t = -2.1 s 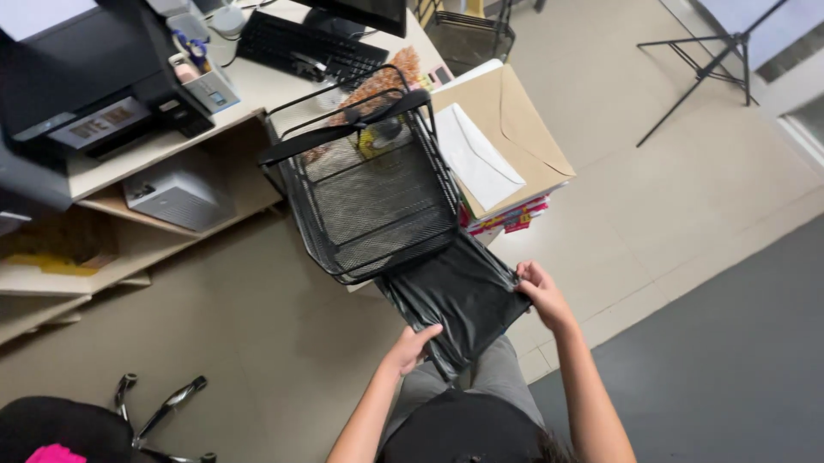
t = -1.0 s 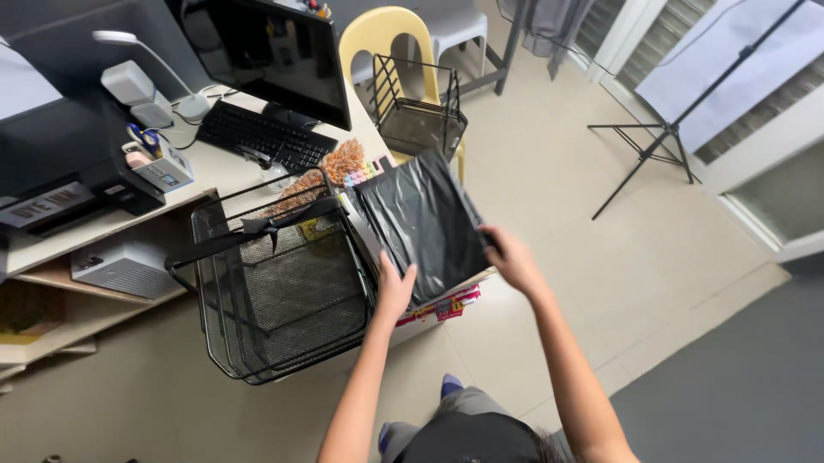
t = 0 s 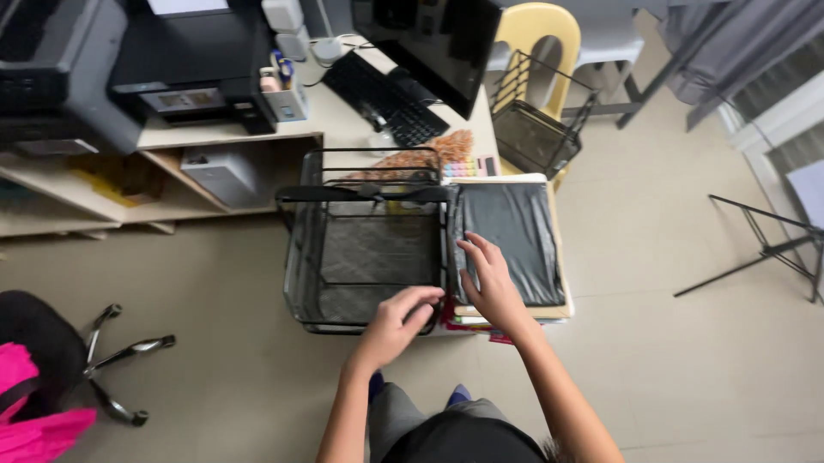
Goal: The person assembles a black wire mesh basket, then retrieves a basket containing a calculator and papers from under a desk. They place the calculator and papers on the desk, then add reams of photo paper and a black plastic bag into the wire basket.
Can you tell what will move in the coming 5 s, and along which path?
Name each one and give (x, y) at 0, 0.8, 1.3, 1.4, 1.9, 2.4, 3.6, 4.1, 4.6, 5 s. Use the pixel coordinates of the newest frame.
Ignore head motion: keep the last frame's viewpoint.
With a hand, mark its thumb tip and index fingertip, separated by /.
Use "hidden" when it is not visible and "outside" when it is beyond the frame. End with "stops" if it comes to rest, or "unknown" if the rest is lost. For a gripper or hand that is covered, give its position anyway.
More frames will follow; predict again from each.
black wire mesh tray: (366, 240) (376, 245) (378, 242) (377, 242) (380, 241) (382, 264) (370, 288) (368, 335) (376, 392) (394, 397)
left hand: (430, 306)/(438, 290) (298, 250)/(283, 235) (300, 250)/(286, 236) (300, 251)/(288, 236) (306, 255)/(305, 244) (301, 277)/(304, 265) (288, 297)/(280, 270) (285, 357)/(276, 329) (286, 403)/(289, 383) (300, 414)/(304, 391)
right hand: (463, 273)/(459, 241) (260, 207)/(267, 201) (262, 203)/(264, 196) (260, 202)/(262, 196) (261, 201)/(262, 193) (264, 200)/(266, 193) (431, 293)/(440, 264) (433, 333)/(440, 316) (437, 392)/(439, 371) (466, 430)/(477, 403)

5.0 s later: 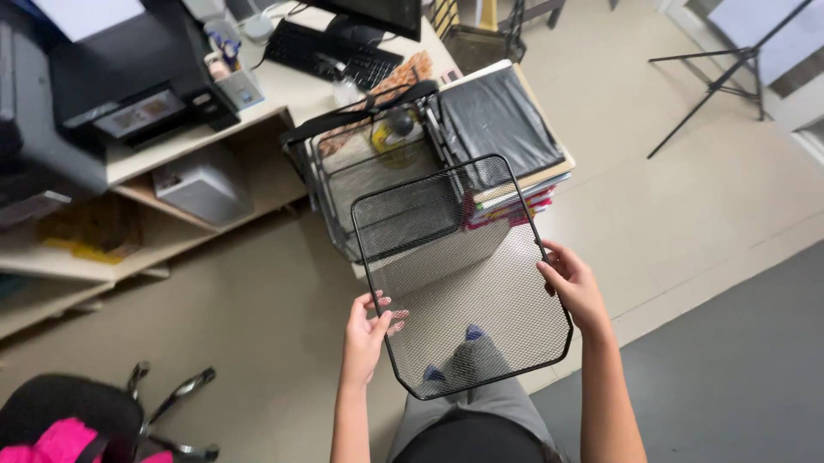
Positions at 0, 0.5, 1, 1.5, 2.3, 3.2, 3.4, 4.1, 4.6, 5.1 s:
black wire mesh tray: (461, 278) (563, 193) (533, 140) (499, 136) (520, 122) stops
left hand: (388, 313)/(383, 295) (502, 202)/(497, 187) (534, 155)/(511, 132) (522, 173)/(503, 156) (453, 148)/(457, 140) (345, 225)/(322, 204) (348, 228)/(324, 205) (346, 235)/(317, 208) (345, 234)/(322, 217) (348, 242)/(322, 217)
right hand: (539, 265)/(538, 244) (670, 197)/(655, 191) (631, 117)/(614, 119) (578, 112)/(571, 110) (495, 177)/(484, 151) (457, 181)/(460, 157) (459, 183)/(462, 158) (454, 192)/(458, 160) (450, 197)/(458, 165) (455, 205)/(458, 161)

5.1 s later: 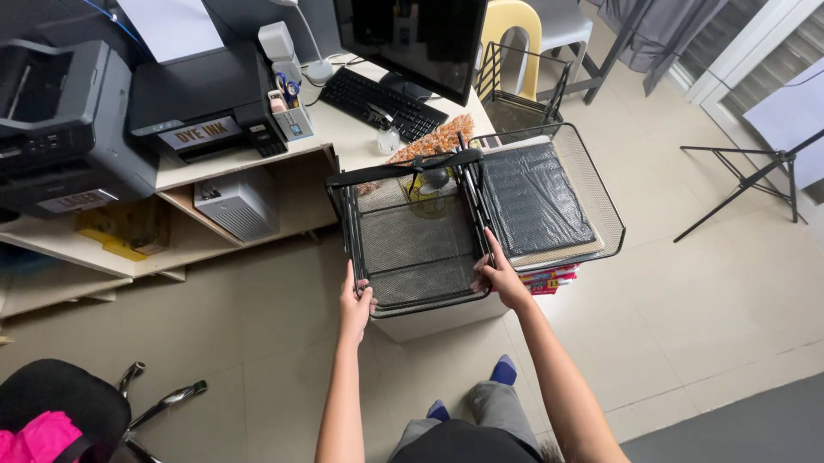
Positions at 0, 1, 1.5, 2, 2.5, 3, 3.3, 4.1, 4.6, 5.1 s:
black wire mesh tray: (415, 237) (417, 239) (419, 248) (419, 254) (421, 265) (421, 273) (424, 278) (425, 281) (430, 307) (447, 346)
left hand: (371, 290)/(349, 262) (372, 286)/(354, 262) (373, 299)/(352, 261) (370, 290)/(353, 265) (372, 303)/(352, 269) (369, 294)/(348, 270) (371, 301)/(351, 271) (369, 302)/(350, 273) (375, 327)/(353, 290) (386, 363)/(365, 325)
right hand: (480, 269)/(488, 228) (483, 262)/(488, 236) (487, 274)/(489, 236) (485, 264)/(487, 241) (489, 278)/(489, 242) (485, 275)/(489, 240) (487, 281)/(493, 241) (487, 283)/(493, 249) (498, 312)/(500, 263) (524, 341)/(521, 289)

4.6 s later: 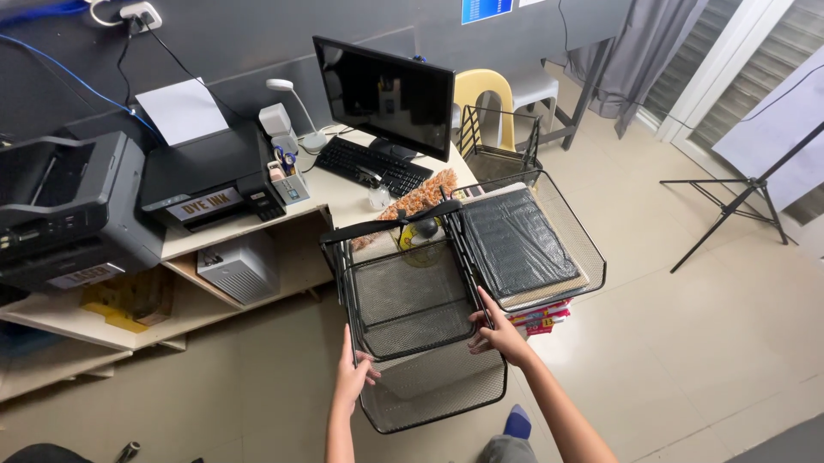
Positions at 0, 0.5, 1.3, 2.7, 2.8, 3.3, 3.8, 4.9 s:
black wire mesh tray: (420, 338) (437, 375) (553, 347) (515, 224) (514, 226) (526, 211) (526, 220) (526, 220)
left hand: (367, 361)/(344, 326) (379, 396)/(357, 359) (488, 377)/(457, 333) (502, 252)/(495, 232) (507, 250)/(498, 232) (503, 254)/(496, 243) (451, 276)/(447, 268) (371, 311)/(357, 295)
right hand: (483, 336)/(480, 288) (508, 359)/(500, 310) (639, 354)/(639, 308) (588, 215)/(584, 198) (587, 216)/(582, 199) (592, 208)/(590, 184) (501, 313)/(490, 278) (468, 284)/(475, 264)

